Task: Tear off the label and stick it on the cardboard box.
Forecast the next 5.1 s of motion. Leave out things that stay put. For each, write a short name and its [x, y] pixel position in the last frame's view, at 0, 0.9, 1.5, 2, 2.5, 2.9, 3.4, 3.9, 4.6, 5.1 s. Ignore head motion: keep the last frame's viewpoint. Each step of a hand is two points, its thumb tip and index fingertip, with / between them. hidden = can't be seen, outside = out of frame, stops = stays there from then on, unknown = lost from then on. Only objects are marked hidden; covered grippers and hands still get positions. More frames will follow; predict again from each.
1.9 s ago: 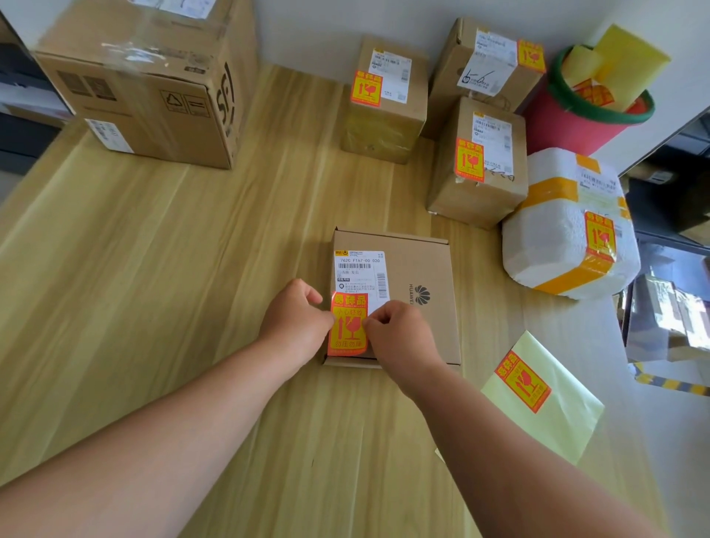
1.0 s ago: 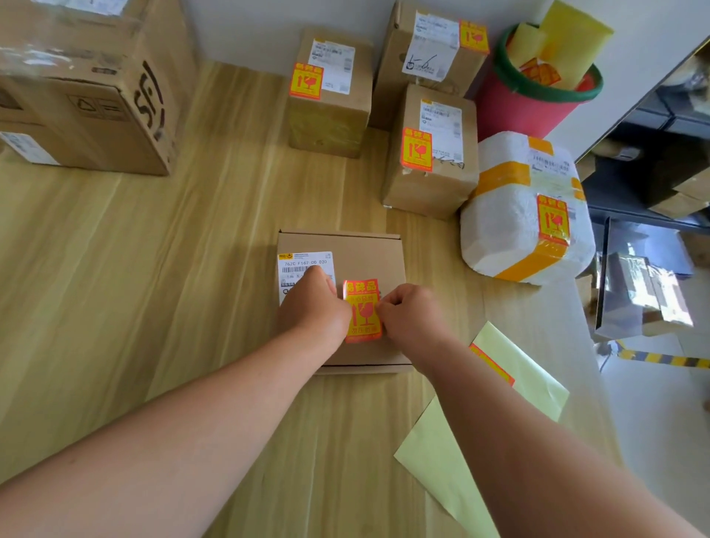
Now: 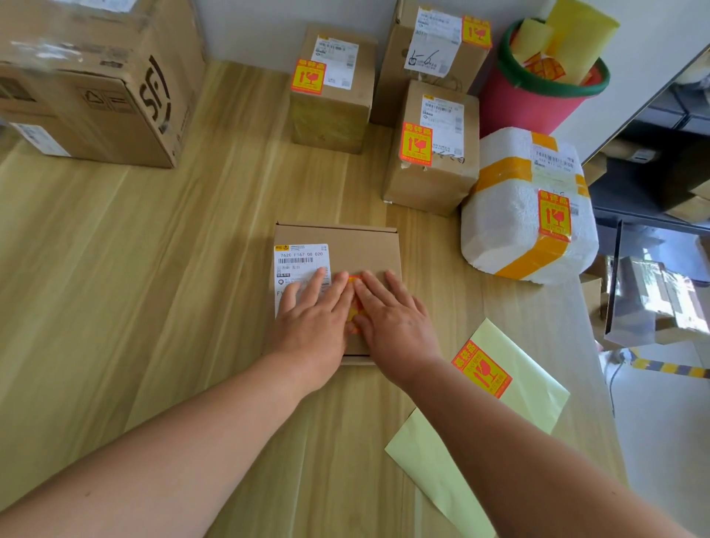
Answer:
flat cardboard box: [337, 288] [337, 288] [327, 269] [323, 192] [329, 178] stops
red and yellow fragile sticker: [355, 305] [359, 317] [349, 278] [336, 190] [342, 184] stops
large SF cardboard box: [100, 72] [100, 72] [100, 72] [100, 72] [100, 72] [100, 72] [136, 95] [160, 207] [184, 333] [183, 325]
left hand: [350, 312]/[352, 271] [346, 361]/[324, 289] [298, 336]/[256, 296] [285, 211]/[257, 180] [281, 183]/[256, 140] [95, 42]/outside outside outside outside outside
right hand: [354, 311]/[354, 275] [372, 374]/[395, 306] [376, 333]/[396, 324] [352, 229]/[364, 226] [334, 194]/[355, 165] [151, 61]/[194, 63] [128, 77]/[134, 98] [204, 282]/[198, 282] outside [99, 534]/[124, 442]

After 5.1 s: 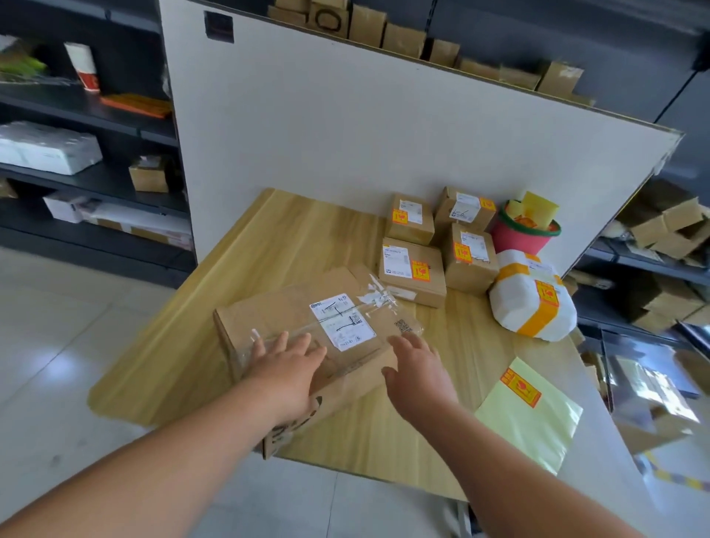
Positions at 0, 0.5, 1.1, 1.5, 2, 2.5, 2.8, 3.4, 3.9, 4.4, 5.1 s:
large SF cardboard box: [316, 349] [294, 317] [278, 326] stops
yellow backing sheet: [529, 419] [529, 419] [529, 419] [480, 461] [478, 407] [488, 371] [500, 362] [490, 354] [484, 359] stops
red and yellow fragile sticker: [520, 387] [520, 387] [520, 387] [518, 389] [523, 347] [545, 308] [553, 307] [569, 304] [544, 299] [483, 301] [394, 282]
left hand: [316, 393]/[322, 338] [353, 328]/[371, 297] [518, 386]/[513, 357] [517, 412]/[505, 387] [514, 351]/[508, 346] [545, 315]/[555, 316] [545, 308]/[565, 312] [501, 313]/[506, 310] [546, 305]/[544, 300] [484, 290]/[489, 291] [383, 271]/[386, 271]
right hand: [387, 363]/[389, 334] [428, 346]/[429, 324] [548, 393]/[559, 381] [537, 407]/[541, 388] [548, 369]/[550, 359] [550, 307]/[546, 307] [559, 300]/[555, 301] [603, 300]/[594, 302] [561, 299]/[559, 302] [499, 283]/[490, 288] [409, 288]/[409, 286]

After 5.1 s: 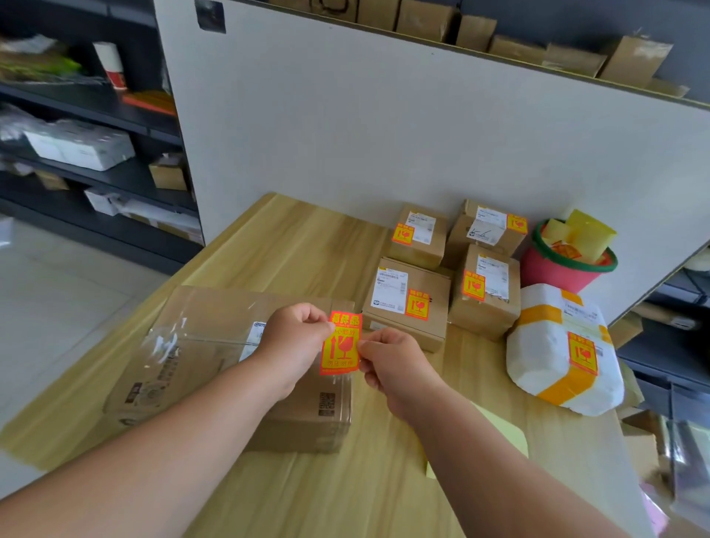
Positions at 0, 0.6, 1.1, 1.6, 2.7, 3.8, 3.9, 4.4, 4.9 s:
large SF cardboard box: [233, 364] [233, 364] [233, 364] [233, 364] [233, 364] [323, 223] [331, 219] [344, 213] [335, 211]
red and yellow fragile sticker: [342, 342] [332, 353] [334, 356] [333, 359] [336, 359] [373, 210] [378, 208] [392, 206] [390, 204]
left hand: [329, 325]/[329, 329] [317, 337]/[306, 322] [316, 340]/[307, 325] [329, 360]/[333, 332] [298, 417]/[276, 346] [281, 212]/[260, 194] [290, 208]/[270, 190] [304, 203]/[288, 186] [380, 307]/[366, 270]
right hand: [363, 350]/[359, 351] [352, 352]/[347, 357] [353, 355]/[349, 358] [336, 351]/[331, 334] [329, 428]/[353, 357] [358, 241]/[370, 225] [364, 236]/[374, 222] [382, 225]/[389, 220] [399, 317]/[425, 294]

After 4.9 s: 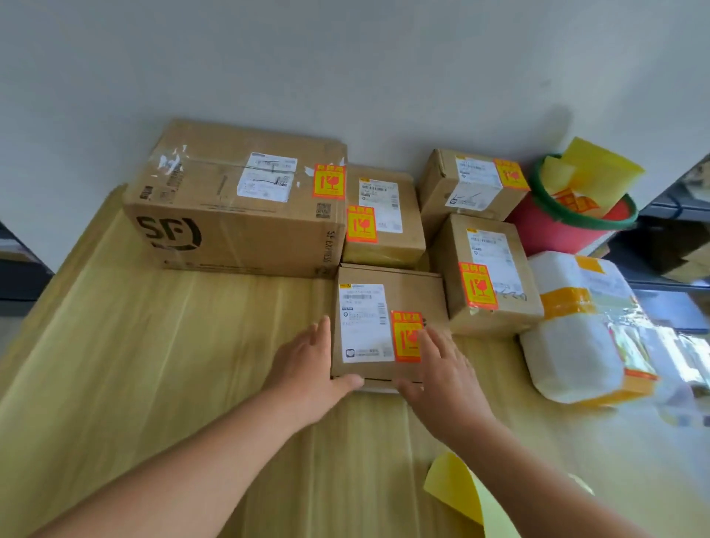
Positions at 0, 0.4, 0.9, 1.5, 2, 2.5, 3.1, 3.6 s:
flat cardboard box: [392, 326] [399, 325] [456, 331] stops
yellow backing sheet: [483, 497] [483, 497] [483, 497] [587, 508] [626, 395] [592, 326] outside [592, 198]
left hand: [364, 371]/[322, 307] [367, 378]/[334, 318] [476, 451]/[447, 386] [584, 490]/[591, 468] [633, 320]/[636, 379] [572, 313]/[547, 275] [590, 226]/[589, 181] [525, 256]/[522, 211]
right hand: [394, 374]/[419, 322] [435, 376]/[441, 327] [522, 501]/[512, 431] [661, 501]/[671, 500] outside [701, 347]/[668, 340] outside [621, 182]/[596, 179]

